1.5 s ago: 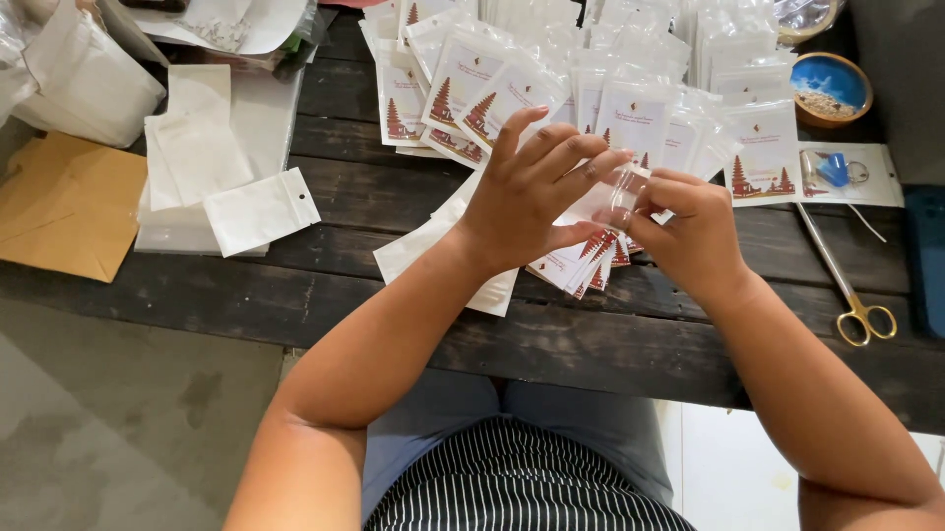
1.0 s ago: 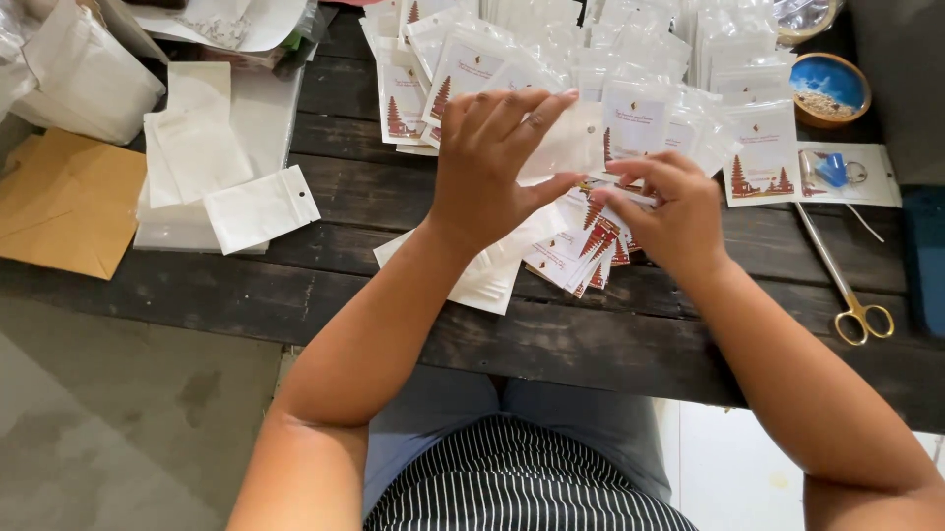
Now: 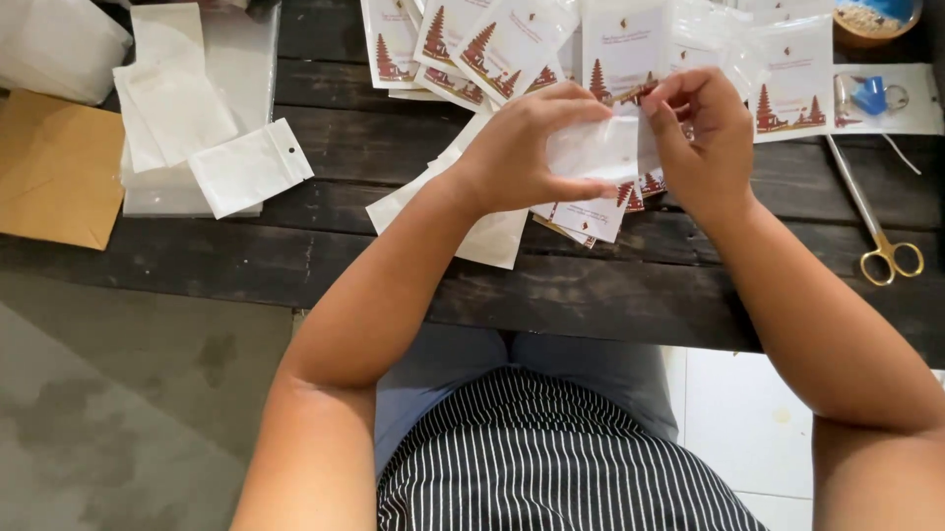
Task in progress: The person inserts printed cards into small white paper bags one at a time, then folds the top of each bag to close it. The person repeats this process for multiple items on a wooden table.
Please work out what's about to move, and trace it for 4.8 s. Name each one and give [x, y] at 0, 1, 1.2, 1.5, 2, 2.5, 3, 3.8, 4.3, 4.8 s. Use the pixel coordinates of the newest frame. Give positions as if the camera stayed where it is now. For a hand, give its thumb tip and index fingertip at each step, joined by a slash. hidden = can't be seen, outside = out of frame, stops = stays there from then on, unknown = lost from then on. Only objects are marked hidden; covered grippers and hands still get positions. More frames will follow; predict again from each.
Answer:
small white zip pouch: [594, 150] [566, 83] [569, 92] [566, 103] [567, 121] [572, 110] [593, 133] [602, 148] [613, 157] [614, 158]
printed card with red temple design: [650, 111] [680, 42] [638, 74] [621, 100] [608, 116] [616, 100] [593, 133] [592, 151] [598, 161] [601, 161]
left hand: [614, 195]/[611, 115] [601, 124]/[569, 35] [602, 137]/[575, 41] [594, 143]/[581, 55] [591, 162]/[591, 79] [602, 155]/[584, 58] [605, 183]/[611, 88] [615, 196]/[627, 98] [622, 206]/[641, 108] [613, 206]/[644, 110]
right hand: [656, 101]/[657, 101] [654, 90]/[714, 15] [637, 108]/[669, 44] [636, 118]/[638, 80] [614, 148]/[623, 94] [662, 97]/[670, 71] [631, 124]/[644, 91] [611, 144]/[631, 113] [593, 155]/[634, 133] [594, 150]/[633, 140]

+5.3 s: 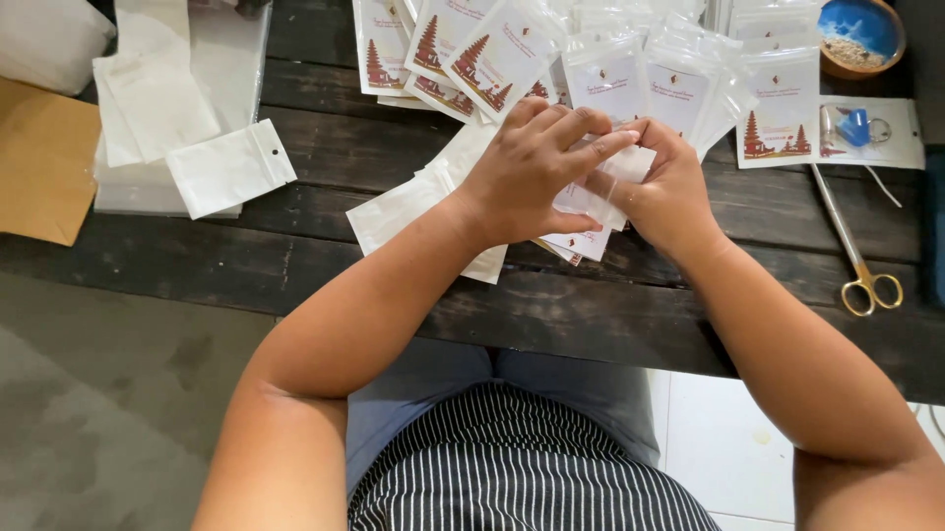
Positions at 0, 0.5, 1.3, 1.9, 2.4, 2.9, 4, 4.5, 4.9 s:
small white zip pouch: [602, 180] [585, 146] [595, 154] [647, 62] [653, 52] [672, 53] stops
printed card with red temple design: [588, 183] [569, 150] [583, 160] [634, 61] [641, 54] [661, 57] [662, 64] stops
small white zip pouch: hidden hidden hidden [512, 174] [512, 174] [511, 152] [577, 118] [591, 123] [598, 110]
left hand: [596, 232]/[632, 137] [598, 199]/[604, 90] [611, 208]/[618, 102] [560, 99]/[528, 25] [541, 104]/[513, 97] [529, 171]/[519, 153] [578, 138]/[573, 121] [602, 167]/[583, 159] [600, 153]/[580, 165]
right hand: [581, 173]/[606, 157] [608, 148]/[613, 151] [607, 142]/[596, 141] [686, 80]/[698, 76] [680, 90]/[768, 34] [653, 113]/[682, 69] [632, 121]/[621, 119] [596, 165]/[612, 162] [606, 159]/[623, 154]

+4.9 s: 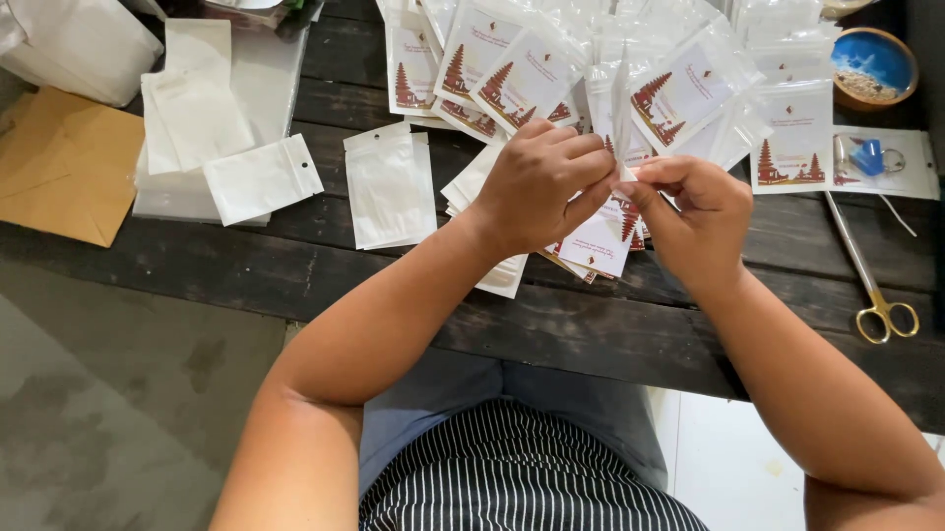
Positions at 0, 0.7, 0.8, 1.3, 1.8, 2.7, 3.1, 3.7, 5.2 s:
small white zip pouch: [620, 136] [621, 165] [618, 179] [607, 178] [589, 147] [602, 190] [604, 188] [598, 162] [579, 166]
printed card with red temple design: [601, 239] [601, 239] [601, 239] [601, 239] [601, 239] [655, 180] [664, 184] [648, 145] [616, 169]
left hand: [621, 176]/[601, 186] [632, 206]/[616, 150] [632, 212]/[661, 122] [611, 230]/[638, 132] [614, 187]/[614, 101] [622, 244]/[628, 154] [623, 238]/[633, 158] [625, 209]/[617, 141] [601, 211]/[602, 126]
right hand: [626, 181]/[642, 177] [632, 175]/[657, 179] [630, 179]/[669, 169] [635, 181]/[620, 163] [641, 160]/[671, 164] [652, 162]/[642, 147] [660, 153]/[663, 116] [619, 180]/[654, 143] [619, 197]/[622, 150]

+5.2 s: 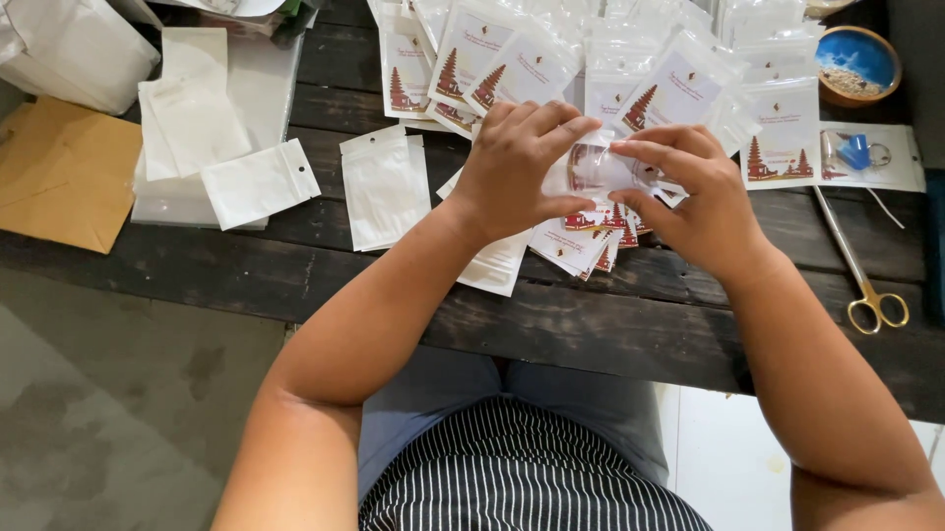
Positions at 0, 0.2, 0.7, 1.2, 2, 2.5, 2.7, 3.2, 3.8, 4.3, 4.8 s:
small white zip pouch: [573, 165] [569, 161] [594, 170] [611, 200] [607, 187] [653, 116] [642, 104] [638, 90] [687, 45] stops
printed card with red temple design: [608, 167] [625, 158] [594, 170] [599, 208] [595, 197] [640, 111] [629, 101] [626, 91] [675, 42] stops
left hand: [596, 210]/[595, 126] [602, 206]/[598, 116] [604, 217]/[605, 120] [616, 249]/[642, 159] [623, 240]/[632, 137] [524, 103]/[507, 82] [499, 106]/[496, 110] [413, 156]/[418, 156] [404, 186]/[370, 159] [434, 206]/[389, 163] [413, 205]/[394, 175]
right hand: [613, 195]/[614, 149] [621, 198]/[661, 107] [639, 167]/[646, 157] [605, 193]/[633, 155] [608, 184]/[600, 182] [720, 112]/[742, 119] [737, 103]/[749, 96] [627, 162]/[629, 140] [643, 144]/[650, 107] [639, 149]/[650, 124] [592, 190]/[588, 181]

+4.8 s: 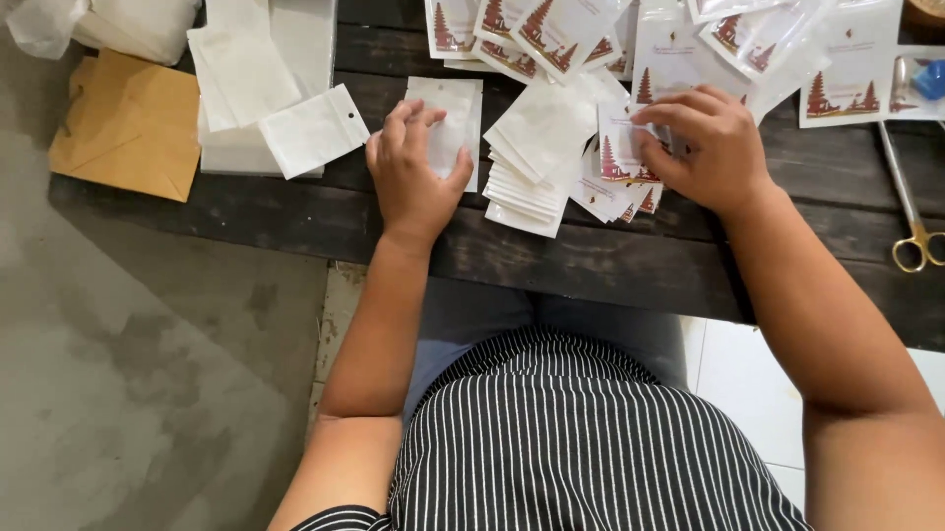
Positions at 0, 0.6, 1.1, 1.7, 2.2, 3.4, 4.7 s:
small white zip pouch: [444, 130] [446, 130] [449, 128] [480, 141] [536, 124] [576, 138] [589, 131]
printed card with red temple design: [629, 143] [629, 143] [629, 143] [628, 136] [625, 147] [600, 190] [600, 190]
left hand: [462, 149]/[443, 119] [468, 154]/[446, 126] [477, 155]/[448, 125] [495, 138]/[500, 116] [524, 142]/[540, 124] [541, 174]/[555, 117] [553, 166]/[561, 124]
right hand: [640, 130]/[636, 121] [645, 120]/[648, 113] [656, 119]/[654, 108] [612, 157]/[631, 87] [636, 127]/[645, 91] [626, 153]/[618, 155] [644, 139]/[636, 131]

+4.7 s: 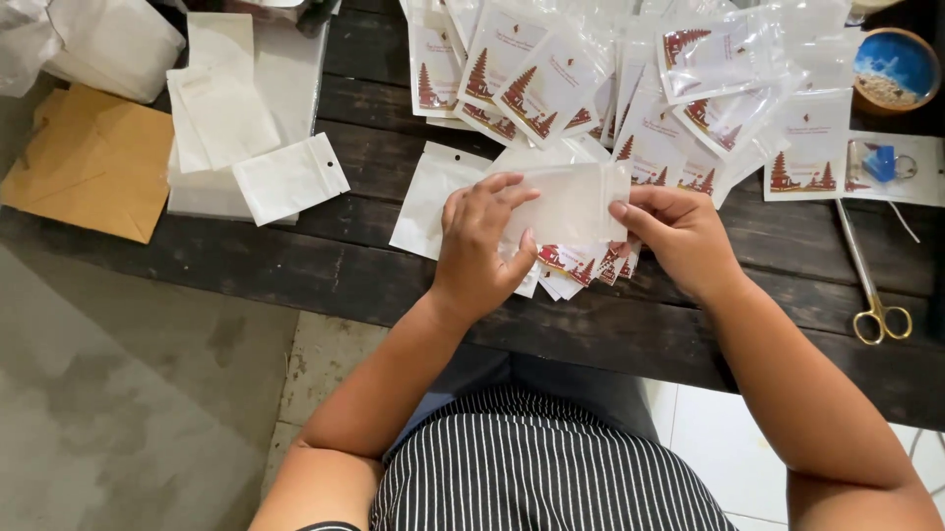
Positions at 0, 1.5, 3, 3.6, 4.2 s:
small white zip pouch: [567, 204] [588, 201] [592, 238] [553, 166] [552, 170]
printed card with red temple design: [576, 254] [576, 254] [576, 254] [576, 254] [629, 204]
left hand: [530, 235]/[539, 195] [574, 249]/[563, 257] [617, 226]/[635, 255] [569, 136]/[605, 138] [558, 122]/[605, 156]
right hand: [620, 211]/[612, 202] [582, 247]/[595, 247] [623, 259]/[629, 250] [675, 184]/[683, 184] [653, 208]/[671, 202]

